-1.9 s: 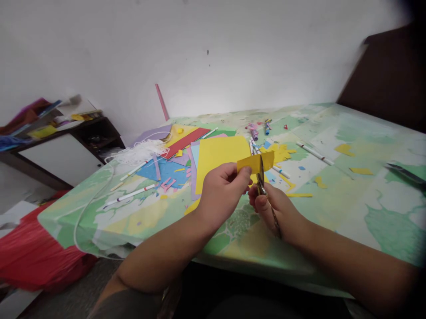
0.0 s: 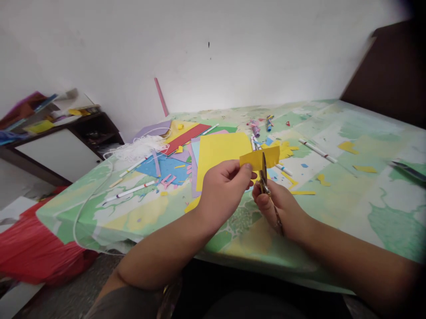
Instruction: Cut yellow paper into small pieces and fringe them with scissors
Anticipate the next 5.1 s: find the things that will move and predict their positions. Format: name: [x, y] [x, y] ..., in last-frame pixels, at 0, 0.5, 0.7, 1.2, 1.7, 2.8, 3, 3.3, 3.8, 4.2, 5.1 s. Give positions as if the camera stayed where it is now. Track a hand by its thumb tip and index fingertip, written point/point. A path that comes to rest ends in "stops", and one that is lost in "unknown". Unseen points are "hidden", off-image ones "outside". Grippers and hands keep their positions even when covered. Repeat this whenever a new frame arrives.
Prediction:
small yellow paper strip: [260, 159] [259, 160] [261, 160] [261, 157] [255, 154] [259, 158] [261, 159] [261, 161] [250, 159] [268, 182] [245, 156]
gold-handled scissors: [266, 190] [266, 190] [267, 188] [267, 186] [264, 192] [266, 193] [266, 192] [267, 192] [296, 164] [291, 160] [282, 181]
left hand: [251, 165]/[254, 178] [251, 165]/[254, 183] [251, 166]/[254, 184] [252, 165]/[254, 181] [243, 161]/[246, 179] [246, 167]/[247, 186] [247, 167]/[248, 187] [253, 169]/[252, 177] [251, 166]/[245, 166] [259, 166]/[265, 180] [252, 161]/[250, 171]
right hand: [256, 196]/[257, 199] [258, 195]/[257, 200] [257, 194]/[258, 201] [257, 191]/[262, 200] [253, 196]/[258, 201] [255, 197]/[257, 201] [256, 199]/[257, 201] [258, 197]/[255, 199] [268, 169]/[270, 176] [270, 175]/[272, 172] [265, 189]/[285, 193]

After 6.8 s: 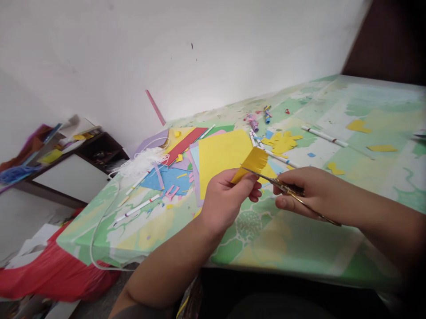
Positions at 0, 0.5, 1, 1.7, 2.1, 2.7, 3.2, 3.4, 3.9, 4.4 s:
left hand: [255, 175]/[258, 182] [254, 177]/[259, 186] [255, 178]/[258, 187] [252, 174]/[256, 185] [254, 175]/[256, 188] [256, 177]/[259, 193] [254, 179]/[256, 194] [255, 178]/[258, 196] [252, 175]/[258, 187] [254, 176]/[258, 186]
right hand: [270, 203]/[287, 200] [269, 206]/[289, 203] [267, 205]/[290, 201] [268, 202]/[286, 197] [266, 203]/[278, 197] [267, 204]/[282, 201] [266, 205]/[284, 201] [266, 206]/[286, 202] [266, 199]/[288, 196] [266, 201]/[279, 198]

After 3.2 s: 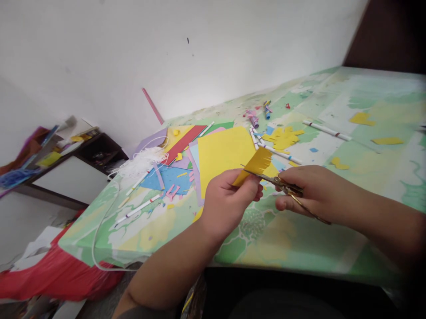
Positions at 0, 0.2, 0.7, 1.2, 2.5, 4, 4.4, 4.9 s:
left hand: [256, 177]/[259, 192] [257, 176]/[261, 194] [254, 173]/[261, 184] [256, 173]/[260, 184] [257, 174]/[261, 187] [255, 169]/[257, 180] [258, 171]/[261, 184] [258, 172]/[261, 186]

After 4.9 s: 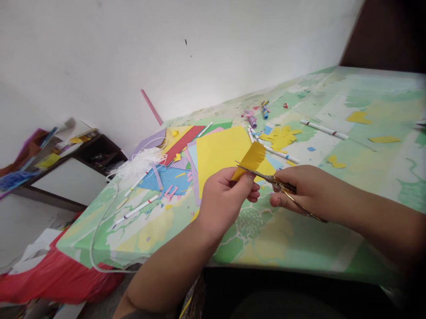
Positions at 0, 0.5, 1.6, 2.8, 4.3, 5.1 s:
left hand: [254, 171]/[257, 185] [254, 172]/[255, 187] [251, 167]/[253, 174] [255, 169]/[257, 182] [246, 165]/[250, 178] [255, 170]/[256, 181]
right hand: [263, 199]/[287, 197] [261, 200]/[290, 195] [266, 195]/[280, 191] [265, 198]/[292, 194] [266, 198]/[280, 194] [265, 196]/[289, 195]

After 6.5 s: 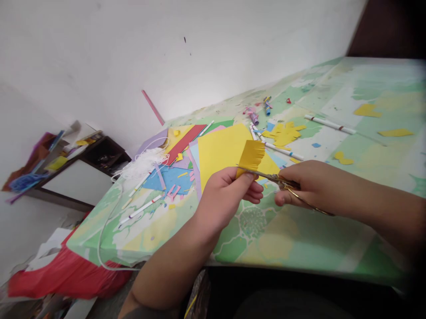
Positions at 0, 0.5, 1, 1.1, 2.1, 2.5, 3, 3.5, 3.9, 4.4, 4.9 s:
small yellow paper strip: [251, 158] [251, 155] [250, 153] [255, 156] [253, 155] [247, 150] [255, 159] [256, 159] [254, 153] [247, 149] [255, 153]
left hand: [256, 174]/[259, 182] [253, 170]/[256, 181] [250, 168]/[256, 183] [253, 170]/[260, 185] [252, 171]/[258, 185] [247, 163]/[252, 178] [249, 169]/[255, 184] [250, 169]/[255, 186] [251, 170]/[258, 184] [244, 165]/[250, 179] [249, 170]/[256, 185]

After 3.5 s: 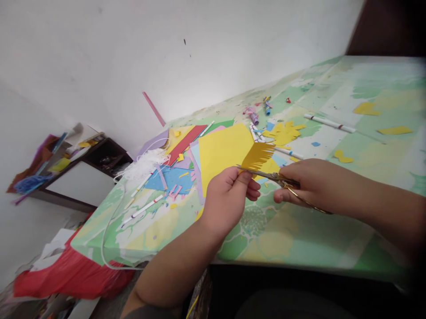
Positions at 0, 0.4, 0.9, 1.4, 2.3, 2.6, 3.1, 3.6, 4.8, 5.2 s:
small yellow paper strip: [256, 158] [254, 152] [247, 148] [255, 152] [250, 149] [254, 151] [258, 151] [249, 150] [272, 175] [262, 175]
gold-handled scissors: [282, 180] [284, 178] [284, 176] [282, 178] [284, 177] [285, 179] [285, 177] [286, 177] [302, 149] [290, 159]
left hand: [250, 168]/[255, 184] [252, 169]/[258, 182] [244, 163]/[251, 177] [249, 168]/[256, 183] [248, 169]/[254, 179] [251, 167]/[255, 180] [251, 168]/[255, 182] [250, 170]/[255, 182] [261, 180]/[267, 181] [269, 178]/[267, 178]
right hand: [267, 195]/[295, 194] [268, 194]/[297, 190] [270, 194]/[294, 188] [268, 194]/[293, 189] [270, 197]/[296, 188] [271, 199]/[295, 189] [271, 201]/[296, 190] [272, 199]/[299, 190] [278, 176]/[280, 176] [272, 178]/[278, 181]

